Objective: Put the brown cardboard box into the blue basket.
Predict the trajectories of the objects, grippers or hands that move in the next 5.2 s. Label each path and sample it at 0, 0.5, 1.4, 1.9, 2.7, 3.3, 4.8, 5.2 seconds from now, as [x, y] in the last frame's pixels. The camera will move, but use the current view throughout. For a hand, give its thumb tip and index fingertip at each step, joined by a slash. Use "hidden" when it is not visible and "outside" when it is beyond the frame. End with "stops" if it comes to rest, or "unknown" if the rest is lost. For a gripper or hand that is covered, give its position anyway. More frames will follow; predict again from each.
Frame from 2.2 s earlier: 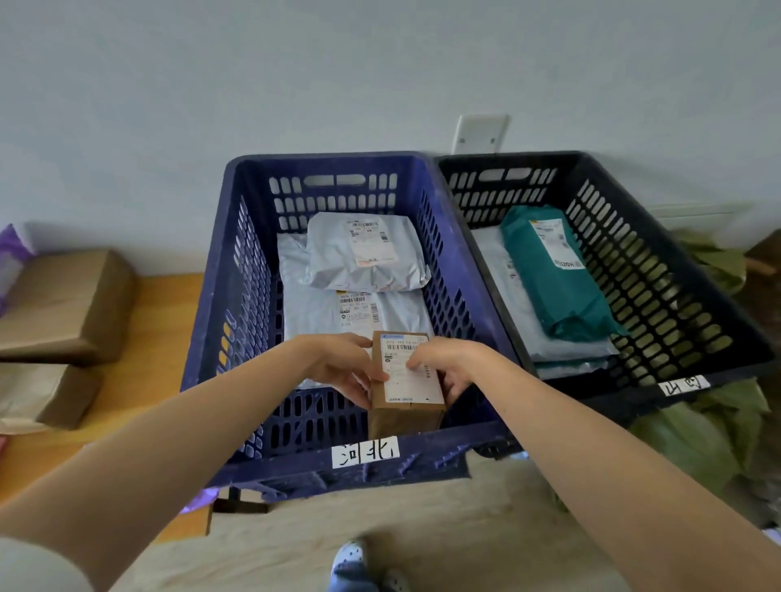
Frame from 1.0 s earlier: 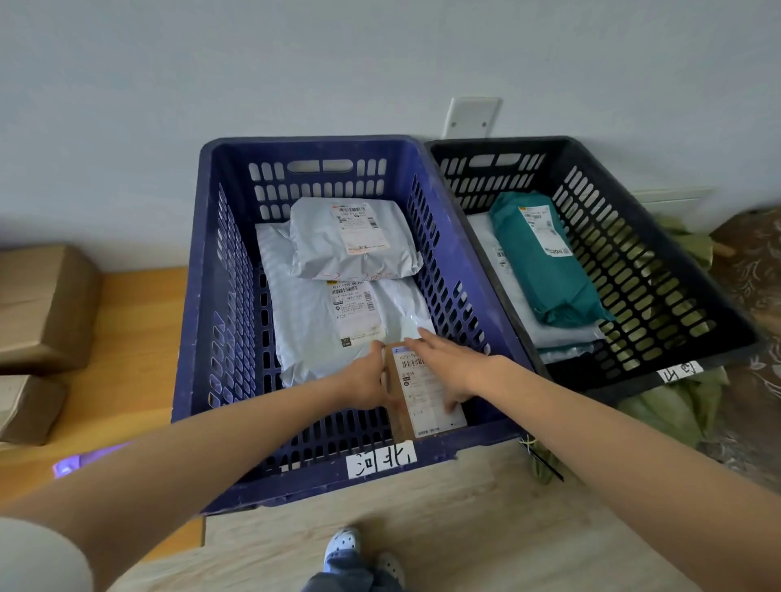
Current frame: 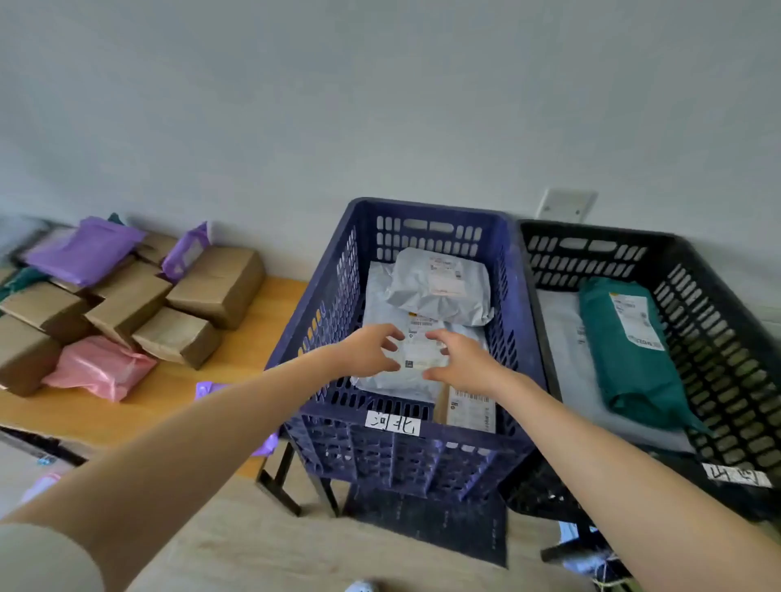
small brown cardboard box with label: [129, 309] [129, 309] [129, 309] [129, 309] [130, 309] [107, 287] [56, 222] [27, 208]
left hand: [400, 365]/[402, 334] [259, 306]/[268, 275] [3, 351]/[34, 320] [27, 341]/[50, 317] [100, 306]/[105, 308] [75, 286]/[85, 291] [11, 215]/[31, 229] outside/[7, 195]
right hand: [420, 372]/[425, 328] [327, 309]/[324, 281] [122, 341]/[125, 320] [109, 344]/[120, 329] [117, 322]/[142, 311] [86, 287]/[114, 280] [34, 235]/[63, 228] outside/[30, 209]

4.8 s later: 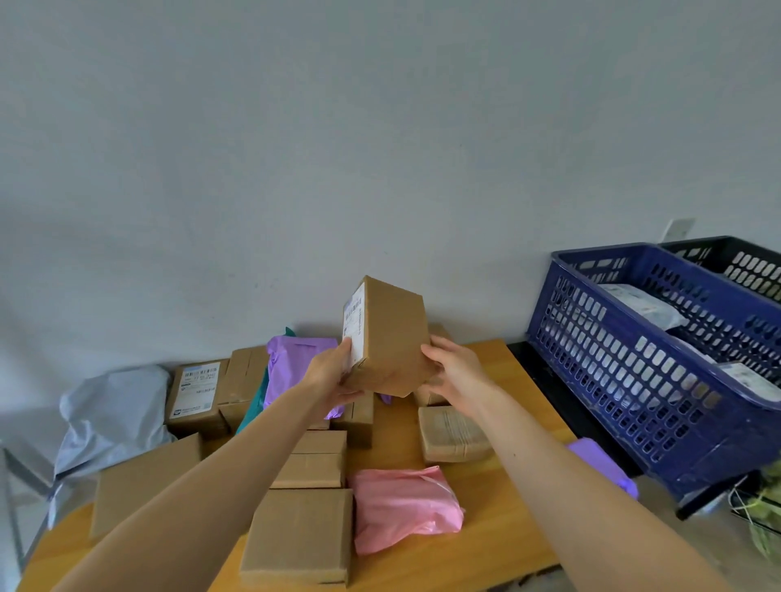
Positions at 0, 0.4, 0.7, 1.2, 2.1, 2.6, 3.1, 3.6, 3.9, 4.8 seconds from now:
small brown cardboard box with label: [386, 336] [383, 325] [372, 309] [367, 293] [564, 301] outside outside outside [771, 331] [729, 378]
left hand: [350, 340]/[353, 352] [365, 329]/[354, 317] [355, 329]/[346, 300] [349, 317]/[339, 284] [547, 322]/[530, 283] outside outside outside [759, 335]/[729, 302] [721, 385]/[678, 352]
right hand: [422, 349]/[420, 336] [391, 319]/[393, 325] [390, 332]/[397, 298] [387, 323]/[395, 281] [583, 337]/[588, 293] outside outside outside outside/[774, 306] [757, 389]/[703, 349]

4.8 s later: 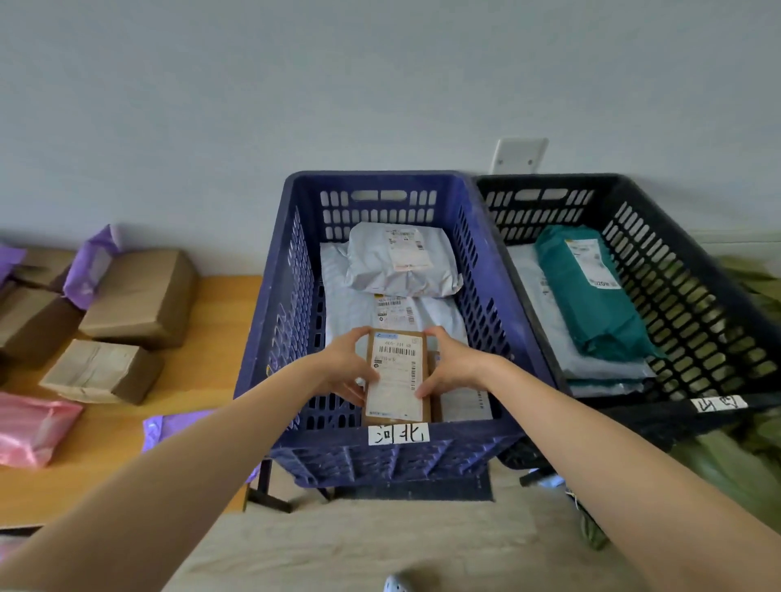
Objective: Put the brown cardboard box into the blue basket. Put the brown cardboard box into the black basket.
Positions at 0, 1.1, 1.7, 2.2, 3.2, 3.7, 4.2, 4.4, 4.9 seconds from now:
small brown cardboard box with label: [397, 377] [400, 395] [400, 396] [396, 383] stops
larger brown cardboard box: [140, 297] [140, 297] [140, 297] [140, 297] [140, 297] [140, 297] [140, 297] [142, 299] [167, 300]
left hand: [374, 383]/[376, 331] [379, 358]/[381, 357] [377, 393]/[386, 352] [367, 365]/[375, 331] outside outside [50, 331]/[72, 319] [74, 321]/[85, 316] [106, 310]/[116, 318]
right hand: [418, 398]/[419, 332] [411, 351]/[404, 351] [416, 399]/[398, 350] [393, 366]/[384, 317] [66, 363]/[101, 323] [69, 375]/[102, 345] [111, 334]/[149, 306] [121, 318]/[171, 292] [144, 306]/[188, 294]

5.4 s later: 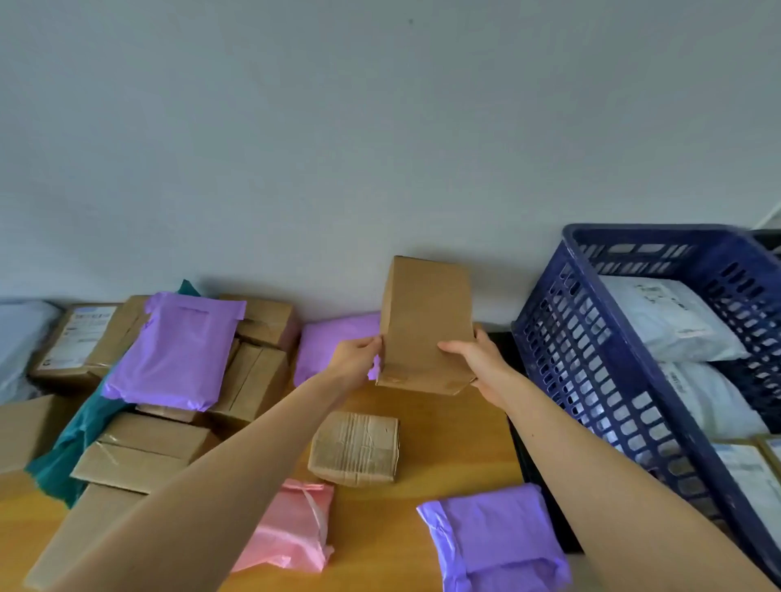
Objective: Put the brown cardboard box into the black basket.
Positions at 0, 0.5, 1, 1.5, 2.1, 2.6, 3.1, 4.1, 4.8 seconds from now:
larger brown cardboard box: [427, 325] [412, 261] [297, 260] [224, 230] [248, 218] [232, 242] [225, 221] [461, 349] outside
left hand: [380, 338]/[389, 346] [330, 282]/[322, 252] [121, 336]/[191, 287] outside/[112, 245] [50, 271]/[124, 221] [97, 260]/[104, 242] [71, 250]/[91, 207] [341, 365]/[357, 317] outside
right hand: [436, 343]/[454, 330] [423, 288]/[439, 292] [301, 314]/[339, 316] [207, 232]/[197, 258] [250, 233]/[264, 237] [154, 240]/[235, 213] [229, 276]/[220, 211] [490, 458]/[574, 427] outside

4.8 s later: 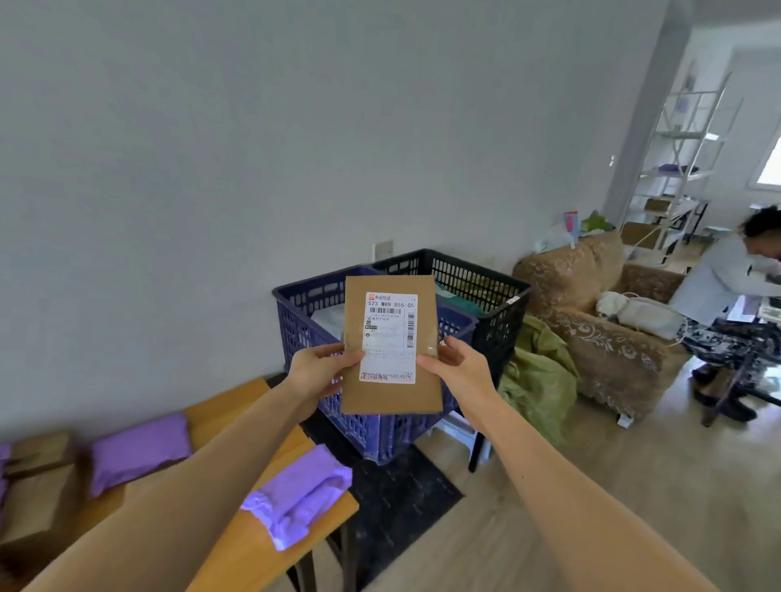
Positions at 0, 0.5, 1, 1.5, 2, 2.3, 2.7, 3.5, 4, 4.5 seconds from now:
larger brown cardboard box: [390, 345] [496, 332] [518, 285] [499, 247] [477, 253] [453, 263] [429, 276] [415, 289] [415, 294] [419, 288]
left hand: [362, 352]/[351, 347] [472, 334]/[454, 334] [498, 289]/[487, 293] [479, 256]/[469, 256] [465, 263]/[457, 262] [444, 270]/[424, 269] [422, 275]/[406, 275] [413, 291]/[388, 291] [406, 293]/[389, 293] [435, 300]/[401, 287]
right hand: [417, 360]/[431, 341] [520, 343]/[530, 327] [533, 293]/[541, 283] [511, 258]/[514, 248] [489, 262]/[484, 255] [465, 269]/[459, 263] [439, 279]/[432, 274] [426, 291]/[418, 286] [423, 292]/[415, 288] [437, 295]/[412, 282]

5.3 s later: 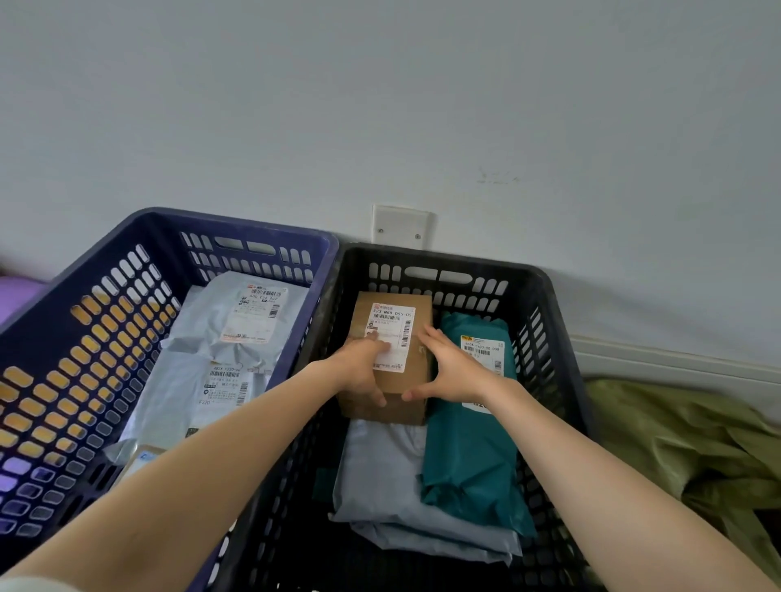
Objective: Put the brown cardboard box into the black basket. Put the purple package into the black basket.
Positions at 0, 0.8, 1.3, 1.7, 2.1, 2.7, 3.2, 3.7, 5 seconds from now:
left hand: [386, 402]/[385, 335] [361, 357]/[368, 307] [136, 459]/[162, 375] outside outside outside outside outside outside
right hand: [400, 396]/[418, 325] [414, 364]/[432, 312] [259, 431]/[281, 357] outside outside outside outside outside outside

